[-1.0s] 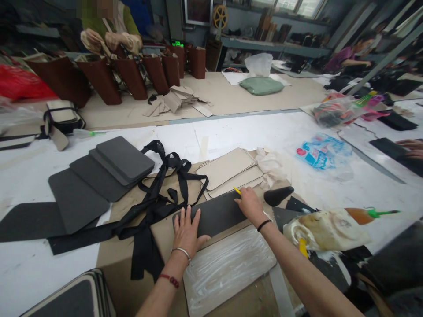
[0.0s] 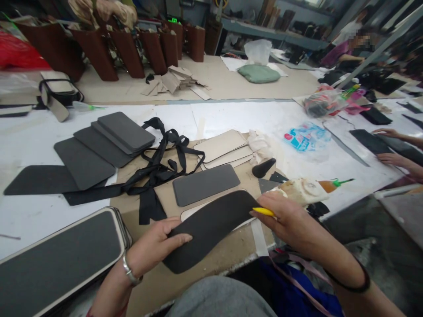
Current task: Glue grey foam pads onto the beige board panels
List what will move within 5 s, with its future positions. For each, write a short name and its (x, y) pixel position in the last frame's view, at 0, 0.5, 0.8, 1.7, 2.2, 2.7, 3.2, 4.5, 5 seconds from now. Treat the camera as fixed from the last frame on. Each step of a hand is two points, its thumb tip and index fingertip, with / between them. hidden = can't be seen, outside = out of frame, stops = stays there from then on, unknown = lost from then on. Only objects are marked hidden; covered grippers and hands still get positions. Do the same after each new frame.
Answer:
yellow-handled glue brush: (264, 211) (258, 215) (254, 208) (253, 206) (252, 206) (251, 206) (250, 206) (256, 202) (221, 204)
grey foam pad: (210, 227) (217, 226) (219, 220) (219, 218) (219, 217) (217, 218) (217, 218) (214, 220) (216, 223)
beige board panel: (192, 213) (192, 213) (192, 213) (192, 213) (192, 213) (192, 213) (192, 213) (216, 218) (211, 225)
left hand: (190, 238)/(187, 242) (191, 220)/(186, 225) (188, 213)/(186, 220) (186, 217)/(184, 221) (192, 245)/(190, 228) (191, 246)/(190, 228) (190, 246)/(191, 226) (183, 222)/(176, 233) (180, 227)/(171, 240)
right hand: (253, 212)/(259, 220) (253, 217)/(255, 218) (251, 211)/(255, 212) (250, 209)/(254, 211) (250, 209)/(254, 210) (250, 209)/(254, 211) (251, 208)/(254, 211) (247, 205)/(249, 210) unknown

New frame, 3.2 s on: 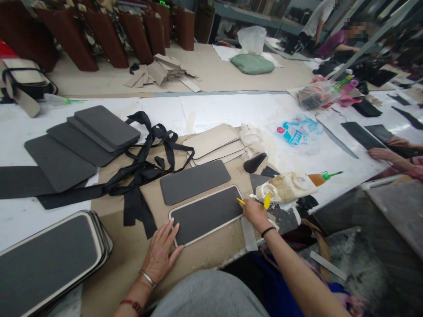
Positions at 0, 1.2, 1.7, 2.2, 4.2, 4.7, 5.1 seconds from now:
yellow-handled glue brush: (241, 202) (246, 198) (209, 202) (130, 211) (203, 157) (193, 154) (203, 146)
grey foam pad: (206, 216) (203, 218) (203, 221) outside (44, 246) stops
beige board panel: (206, 217) (203, 218) (202, 223) outside hidden hidden hidden
left hand: (178, 245)/(179, 225) (170, 221)/(162, 233) (165, 228)/(156, 242) outside (174, 216)/(177, 203) (180, 204)/(182, 189) (181, 205)/(182, 189)

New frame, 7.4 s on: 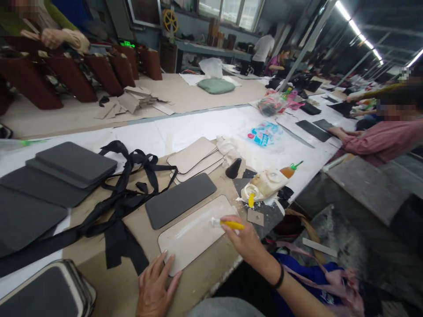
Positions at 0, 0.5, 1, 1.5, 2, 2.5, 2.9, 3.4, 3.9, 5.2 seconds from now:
yellow-handled glue brush: (231, 225) (263, 183) (261, 182) (263, 187) (281, 195) (185, 236) (229, 211) (229, 236) (196, 254) (186, 252)
right hand: (228, 224)/(224, 220) (257, 181)/(258, 184) (254, 182)/(254, 183) (255, 186)/(256, 188) (274, 188)/(276, 193) (176, 239)/(179, 237) (220, 212)/(223, 212) (223, 234)/(220, 232) (193, 254)/(191, 251) (177, 255)/(175, 252)

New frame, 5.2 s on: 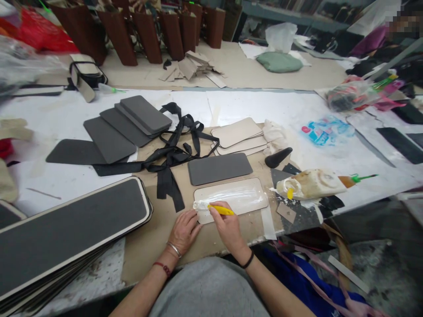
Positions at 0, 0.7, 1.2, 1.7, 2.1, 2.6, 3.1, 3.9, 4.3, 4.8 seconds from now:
yellow-handled glue brush: (221, 210) (229, 194) (271, 191) (276, 199) (277, 214) (224, 214) (247, 222) (282, 203) (268, 196) (234, 200)
right hand: (215, 209)/(212, 206) (226, 193)/(223, 191) (267, 189)/(265, 186) (272, 197)/(269, 193) (272, 212)/(269, 206) (220, 213)/(217, 209) (242, 221)/(239, 215) (277, 202)/(274, 197) (263, 193)/(259, 188) (227, 200)/(223, 196)

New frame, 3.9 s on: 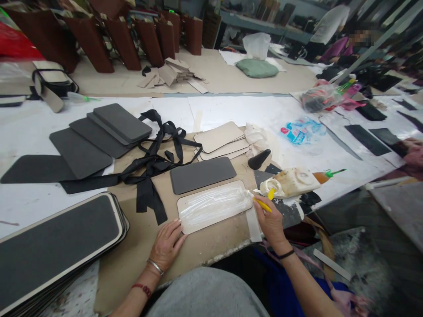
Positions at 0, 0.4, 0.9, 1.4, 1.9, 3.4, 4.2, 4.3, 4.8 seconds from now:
yellow-handled glue brush: (262, 204) (249, 198) (214, 206) (197, 206) (246, 191) (243, 216) (230, 163) (229, 162) (238, 152)
grey foam pad: (203, 174) (203, 174) (203, 174) (203, 174) (203, 174) (203, 174) (203, 174) (202, 171) (199, 157)
left hand: (184, 234)/(184, 227) (183, 234)/(183, 227) (183, 234)/(184, 227) (182, 234)/(184, 227) (182, 233)/(184, 226) (183, 233)/(184, 226) (182, 186)/(173, 182) (183, 187)/(173, 182) (176, 181)/(164, 179)
right hand: (257, 204)/(255, 199) (244, 196)/(241, 190) (207, 207)/(204, 203) (192, 205)/(190, 203) (239, 189)/(238, 187) (238, 214)/(236, 210) (231, 167)/(233, 168) (231, 166)/(232, 166) (228, 155)/(232, 160)

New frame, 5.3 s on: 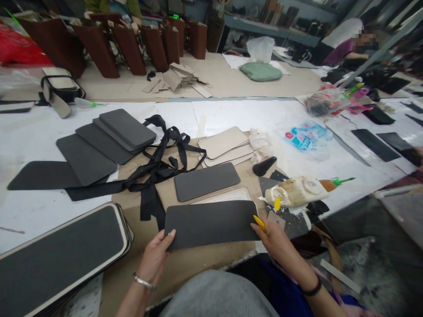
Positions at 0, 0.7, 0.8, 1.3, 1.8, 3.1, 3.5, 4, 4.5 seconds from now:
yellow-handled glue brush: (260, 224) (253, 203) (253, 203) (252, 201) (254, 202) (255, 199) (253, 198) (258, 204) (189, 195)
grey foam pad: (211, 224) (217, 215) (217, 215) (218, 214) (221, 213) (216, 215) (214, 215) (218, 216) (124, 230)
beige board panel: (225, 196) (225, 196) (225, 196) (225, 196) (225, 196) (229, 202) (225, 194) (206, 204) hidden
left hand: (177, 230)/(179, 228) (191, 227)/(186, 236) (191, 227)/(186, 236) (189, 227)/(187, 235) (189, 228)/(187, 236) (185, 222)/(180, 228) (183, 219)/(177, 227) (183, 221)/(178, 229) outside
right hand: (253, 222)/(254, 224) (252, 205)/(254, 206) (251, 205)/(254, 206) (250, 204)/(253, 205) (249, 204)/(253, 204) (249, 204)/(253, 205) (245, 203)/(252, 208) (250, 208)/(257, 213) (156, 211)/(176, 207)

